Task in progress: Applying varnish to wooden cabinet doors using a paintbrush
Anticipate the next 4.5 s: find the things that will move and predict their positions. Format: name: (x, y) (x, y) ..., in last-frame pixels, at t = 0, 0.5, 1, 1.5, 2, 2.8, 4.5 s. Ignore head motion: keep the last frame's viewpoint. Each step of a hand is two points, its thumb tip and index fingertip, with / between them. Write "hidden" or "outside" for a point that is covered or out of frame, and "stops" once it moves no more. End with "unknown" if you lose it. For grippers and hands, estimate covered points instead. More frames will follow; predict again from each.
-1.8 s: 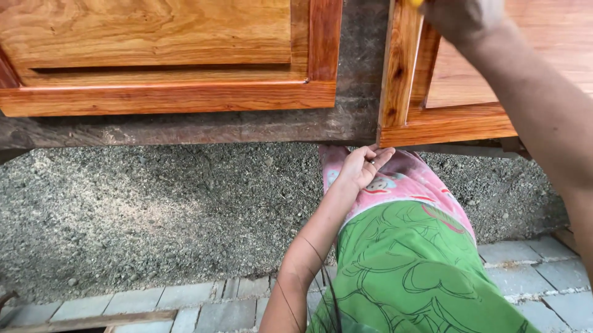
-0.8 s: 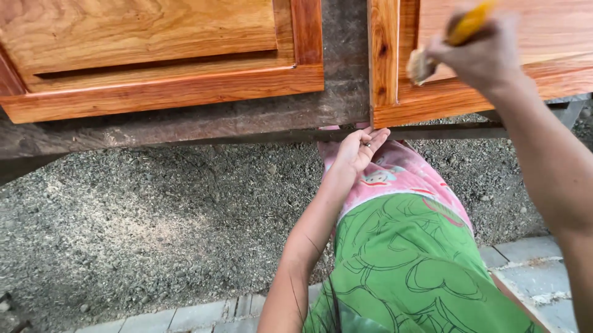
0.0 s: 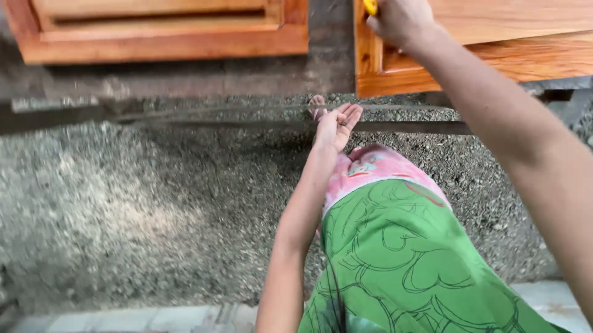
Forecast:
yellow-handled paintbrush: (371, 6) (392, 17) (420, 30) (389, 36) outside outside hidden
left hand: (346, 120)/(349, 105) (334, 164)/(333, 149) (341, 144)/(341, 133) (333, 110)/(336, 100) (331, 41)/(331, 28) outside outside

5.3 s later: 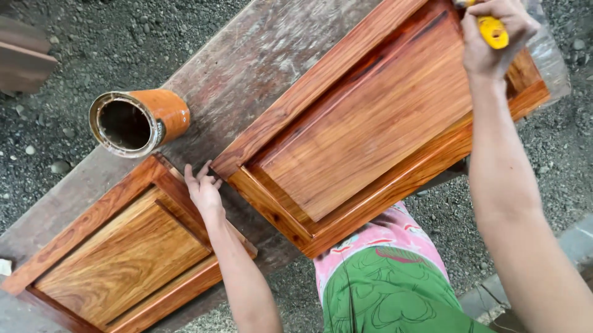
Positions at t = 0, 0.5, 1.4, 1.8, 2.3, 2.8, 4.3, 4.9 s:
yellow-handled paintbrush: (482, 19) (478, 22) (260, 182) (255, 177) (244, 158) (357, 27) (226, 148) (237, 141)
left hand: (208, 179)/(187, 167) (213, 181)/(190, 169) (210, 179)/(192, 167) (211, 180)/(193, 167) (207, 182)/(192, 167) (213, 179)/(207, 164) stops
right hand: (473, 11)/(468, 10) (456, 14)/(499, 4) (257, 189)/(252, 188) (252, 185)/(250, 182) (245, 165)/(240, 160) (360, 45)/(369, 43) (232, 158)/(230, 151) (241, 150)/(239, 146)

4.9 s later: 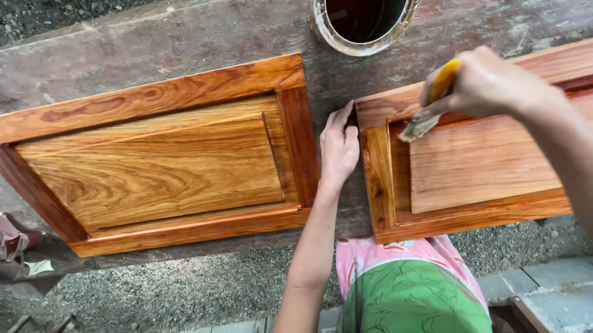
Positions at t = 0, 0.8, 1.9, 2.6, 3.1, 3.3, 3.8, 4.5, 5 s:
yellow-handled paintbrush: (432, 100) (502, 76) outside outside outside outside outside (548, 90) outside
left hand: (348, 127)/(352, 102) (346, 126)/(342, 104) (353, 128)/(334, 113) (355, 131)/(337, 115) (369, 203)/(349, 183) (365, 222)/(346, 203) (352, 232)/(342, 218) (370, 239)/(365, 223) (369, 236)/(365, 220)
right hand: (433, 114)/(428, 107) (497, 85)/(520, 74) outside outside outside outside outside (533, 84)/(552, 91) outside

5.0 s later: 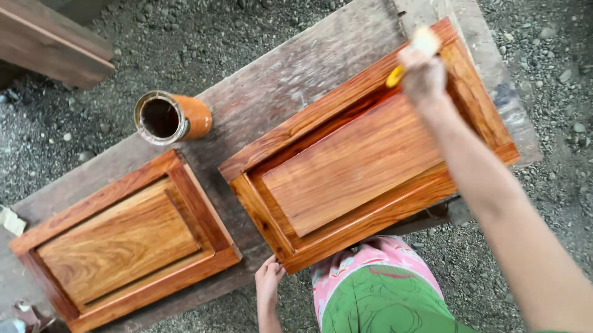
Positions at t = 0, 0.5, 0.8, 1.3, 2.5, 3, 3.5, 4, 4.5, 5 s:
yellow-handled paintbrush: (411, 58) (474, 5) (471, 9) (374, 88) (349, 110) (360, 96) (361, 92) (217, 179) (378, 63) (209, 180)
left hand: (276, 265)/(278, 254) (277, 266)/(276, 257) (279, 275)/(277, 263) (284, 274)/(281, 264) (284, 276)/(283, 263) (279, 275)/(284, 261) (275, 274)/(283, 262) (274, 270)/(281, 262) (267, 273)/(277, 264) (267, 273)/(275, 259)
right hand: (413, 60)/(407, 59) (456, 11)/outside (458, 16)/outside (368, 90)/(373, 93) (351, 119)/(346, 110) (341, 98)/(365, 86) (364, 102)/(363, 95) (211, 181)/(212, 183) (378, 63)/(377, 64) (201, 180)/(207, 181)

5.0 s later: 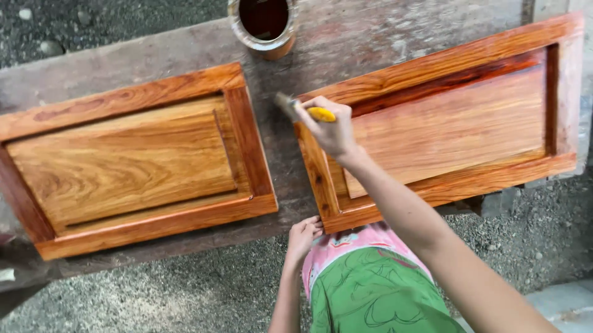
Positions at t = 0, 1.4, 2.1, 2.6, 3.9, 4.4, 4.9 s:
yellow-handled paintbrush: (306, 110) (444, 63) (298, 105) (305, 120) (331, 87) (316, 110) (338, 122)
right hand: (297, 107)/(301, 110) (446, 66)/(444, 69) (282, 101)/(286, 103) (293, 115)/(298, 117) (323, 79)/(326, 82) (316, 107)/(315, 107) (326, 120)/(329, 122)

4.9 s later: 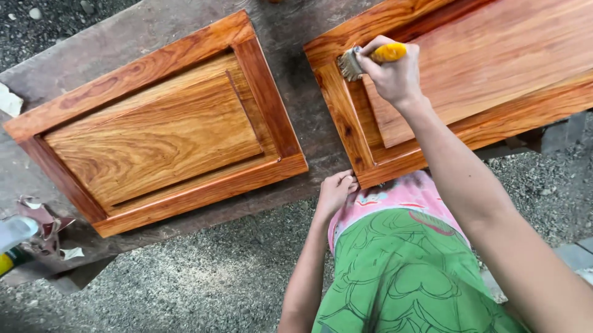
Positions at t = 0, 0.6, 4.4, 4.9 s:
yellow-handled paintbrush: (371, 57) (365, 71) outside hidden
left hand: (348, 178)/(354, 170) (349, 180)/(352, 171) (371, 216)/(362, 210) (318, 176)/(324, 170)
right hand: (357, 58)/(360, 59) (357, 74)/(358, 74) outside unknown

